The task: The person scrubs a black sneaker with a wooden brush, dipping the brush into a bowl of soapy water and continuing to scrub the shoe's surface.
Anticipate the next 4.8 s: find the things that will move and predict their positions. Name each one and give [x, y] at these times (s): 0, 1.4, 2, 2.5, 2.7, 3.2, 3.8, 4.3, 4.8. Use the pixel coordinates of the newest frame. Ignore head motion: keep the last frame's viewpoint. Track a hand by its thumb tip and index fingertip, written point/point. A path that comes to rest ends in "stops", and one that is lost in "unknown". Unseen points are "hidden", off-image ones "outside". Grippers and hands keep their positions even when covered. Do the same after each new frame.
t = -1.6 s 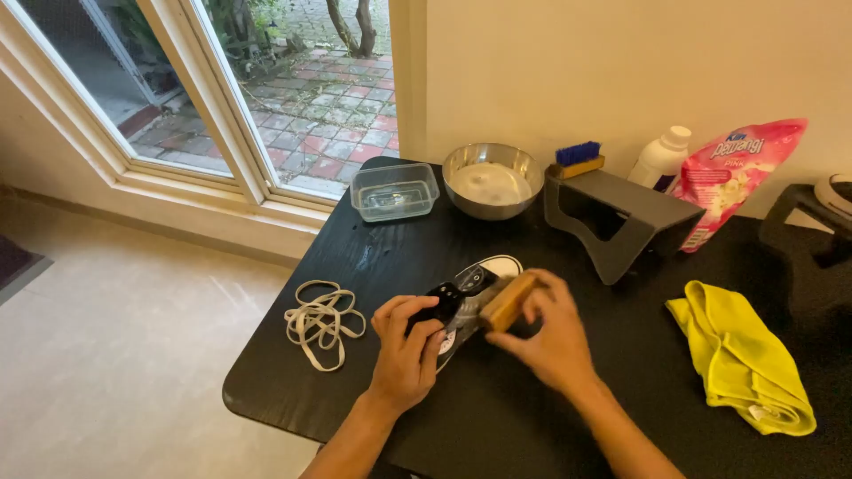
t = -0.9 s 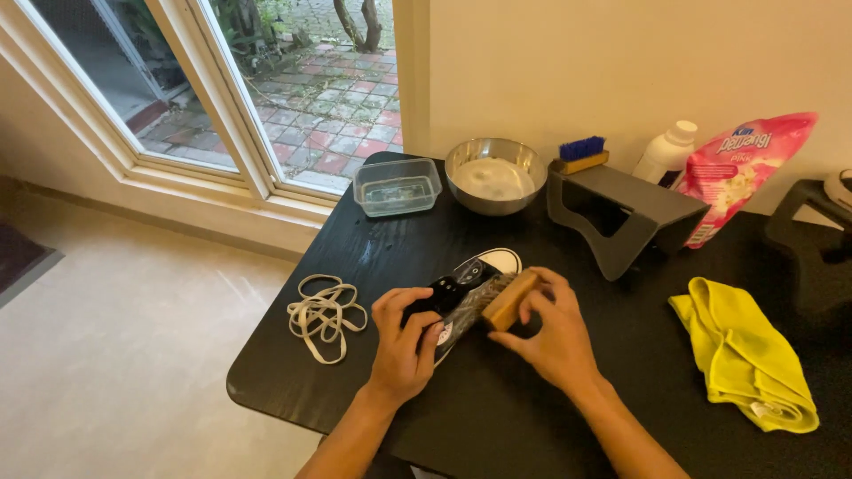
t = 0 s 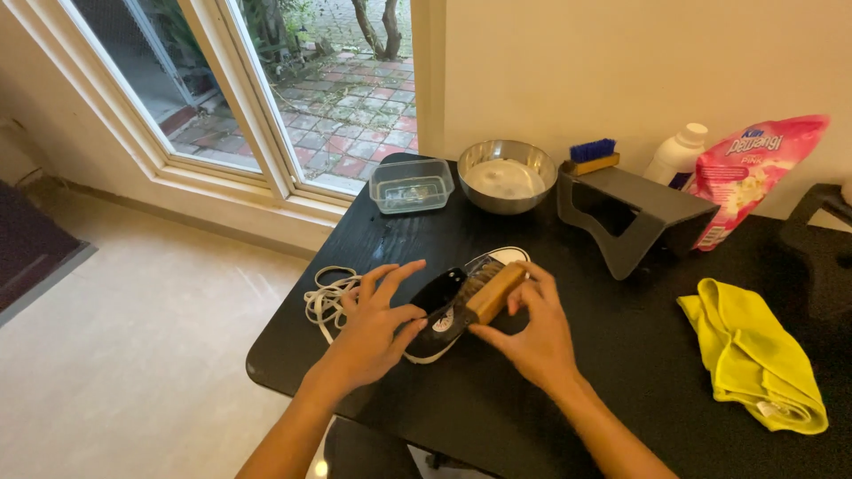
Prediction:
black canvas sneaker with white toe cap: [459, 303] [463, 303] [472, 297] stops
wooden brush with brown bristles: [494, 291] [515, 299] [501, 300] [499, 302] [477, 326] [512, 293] [488, 312] [479, 326] [488, 324]
left hand: [424, 322]/[422, 324] [435, 346]/[429, 330] [428, 354]/[433, 320] [458, 314]/[439, 346] [451, 314]/[421, 339] [448, 330]/[439, 346] [437, 344]/[440, 331] [437, 331]/[442, 330] [436, 328]/[439, 326]
right hand: [475, 331]/[517, 317] [505, 337]/[536, 325] [498, 344]/[530, 328] [489, 346]/[529, 328] [476, 374]/[515, 345] [500, 333]/[545, 324] [481, 354]/[516, 338] [475, 372]/[515, 347] [482, 368]/[519, 346]

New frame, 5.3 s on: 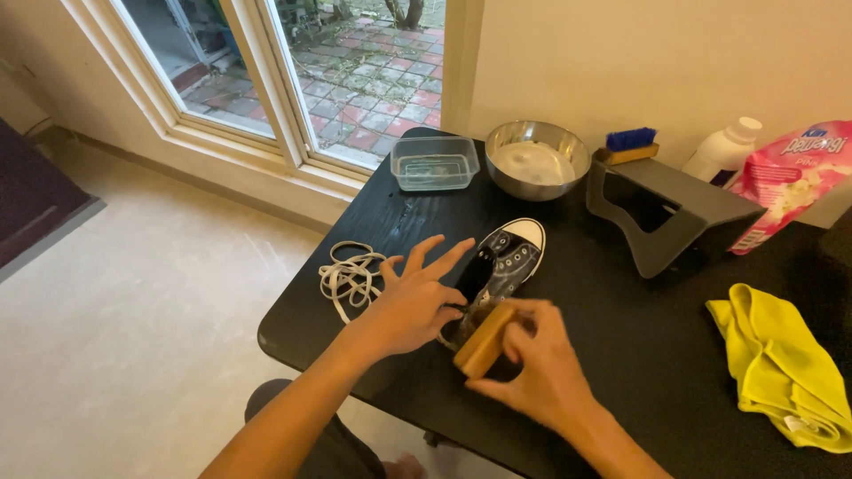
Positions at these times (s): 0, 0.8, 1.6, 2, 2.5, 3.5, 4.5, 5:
black canvas sneaker with white toe cap: [493, 279] [484, 283] [486, 287] [488, 286] [486, 289] [515, 287] stops
wooden brush with brown bristles: [482, 338] [512, 286] [519, 301] [520, 290] [517, 286] [600, 331] [600, 340] [587, 334]
left hand: [456, 315]/[458, 317] [438, 335]/[444, 306] [440, 333]/[442, 309] [437, 331]/[441, 318] [453, 343]/[463, 325] [557, 321]/[546, 329] [538, 318]/[544, 327] [539, 318]/[530, 333]
right hand: [473, 383]/[519, 363] [505, 331]/[548, 305] [513, 348]/[552, 322] [518, 335]/[555, 316] [517, 332]/[559, 313] [583, 376]/[639, 376] [580, 375]/[627, 380] [563, 375]/[619, 374]

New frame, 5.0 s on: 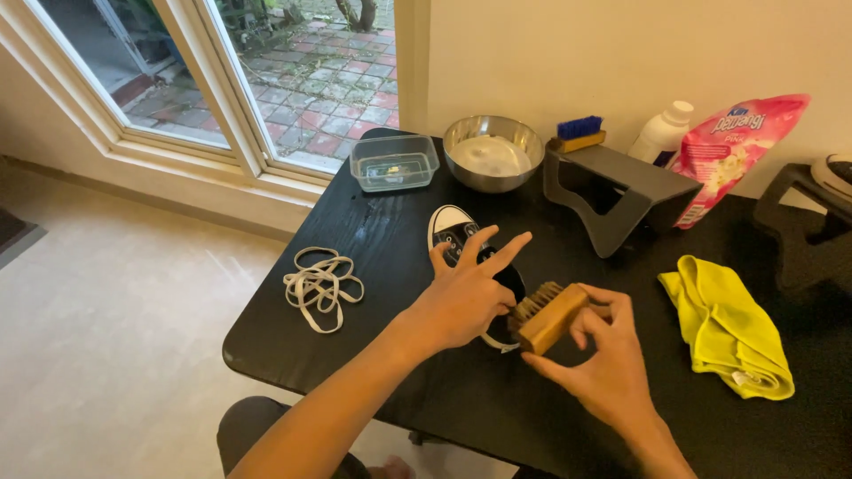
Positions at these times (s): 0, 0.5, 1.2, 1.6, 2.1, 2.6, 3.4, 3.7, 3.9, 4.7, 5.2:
black canvas sneaker with white toe cap: [479, 277] [481, 279] [477, 278] [474, 282] [474, 278] [486, 283] [489, 287] [492, 287] [492, 288] [490, 309] [491, 302]
wooden brush with brown bristles: [550, 317] [567, 305] [529, 365] [558, 300] [550, 308] [590, 329] [589, 314] [601, 319] [585, 323] [587, 284] [593, 316]
left hand: [503, 305]/[496, 321] [497, 308]/[502, 318] [486, 309]/[490, 315] [476, 315]/[480, 313] [488, 331]/[492, 308] [523, 305]/[526, 306] [530, 308]/[522, 314] [524, 307]/[526, 323] [541, 308]/[536, 320] [521, 320]/[514, 317] [526, 300]/[521, 299]
right hand: [531, 358]/[582, 352] [550, 341]/[593, 335] [524, 414]/[572, 393] [549, 343]/[590, 331] [539, 352]/[576, 344] [585, 374]/[631, 362] [579, 355]/[630, 357] [587, 358]/[642, 364] [578, 366]/[618, 363] [574, 320]/[608, 320] [579, 363]/[634, 352]

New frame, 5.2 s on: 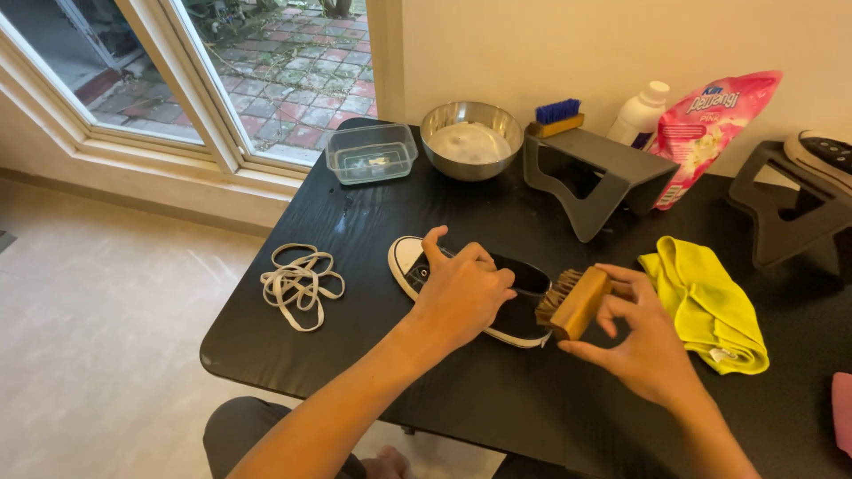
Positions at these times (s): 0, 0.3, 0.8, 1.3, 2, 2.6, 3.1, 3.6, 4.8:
black canvas sneaker with white toe cap: [473, 293] [451, 294] [432, 299] [427, 299] [429, 300] [434, 301] [429, 302] [431, 299] [433, 282]
wooden brush with brown bristles: [575, 302] [568, 283] [531, 268] [518, 268] [524, 265] [522, 261] [527, 247] [504, 265] [513, 257]
left hand: [508, 289]/[503, 288] [512, 294]/[505, 292] [486, 267]/[488, 265] [478, 259]/[483, 261] [483, 260]/[492, 256] [461, 274]/[471, 258] [453, 284]/[465, 254] [453, 271]/[470, 259] [464, 254]/[477, 247]
right hand: [562, 349]/[615, 336] [553, 322]/[597, 315] [519, 307]/[563, 297] [498, 306]/[547, 300] [501, 301]/[557, 302] [502, 295]/[554, 287] [509, 279]/[561, 270] [491, 302]/[541, 286] [500, 296]/[546, 281]

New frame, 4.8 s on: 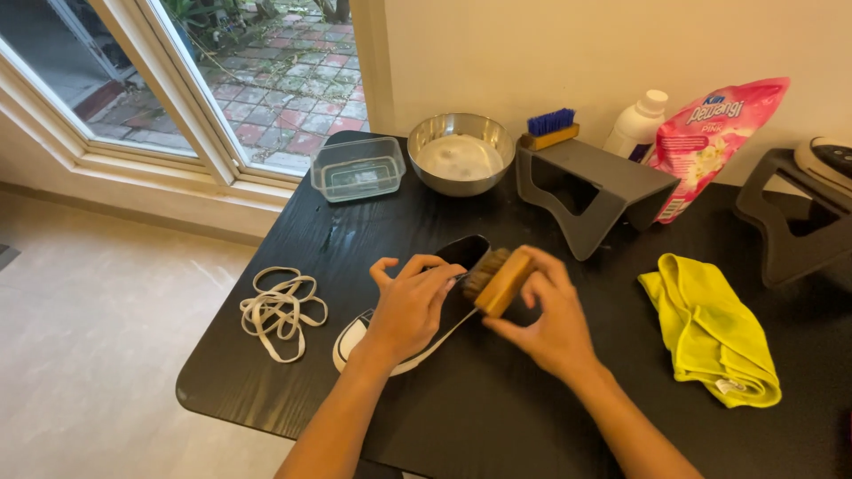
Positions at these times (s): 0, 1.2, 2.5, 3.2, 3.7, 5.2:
wooden brush with brown bristles: [501, 281] [505, 284] [502, 278] [476, 306] [488, 307] [488, 296]
left hand: [447, 279]/[461, 271] [449, 281]/[465, 275] [443, 293]/[453, 289] stops
right hand: [488, 322]/[536, 307] [486, 322]/[536, 315] [485, 316]/[523, 309] [467, 348]/[505, 326] [482, 351]/[519, 328] [471, 340]/[524, 335]

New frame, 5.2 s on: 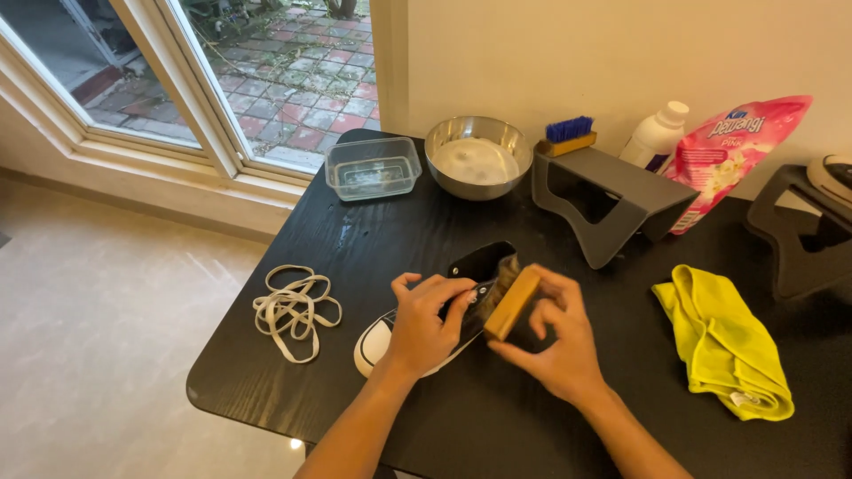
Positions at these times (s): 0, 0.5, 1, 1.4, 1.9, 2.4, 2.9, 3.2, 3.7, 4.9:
wooden brush with brown bristles: [509, 301] [539, 281] [506, 303] [495, 314] [527, 283] [517, 293] [536, 277] [513, 302] [544, 273] [521, 284]
right hand: [491, 345]/[545, 341] [519, 319]/[572, 319] [495, 347]/[543, 340] [482, 361]/[538, 350] [507, 320]/[560, 322] [500, 331]/[560, 321] [514, 310]/[568, 311] [501, 340]/[546, 329] [525, 306]/[573, 307] [498, 318]/[556, 309]

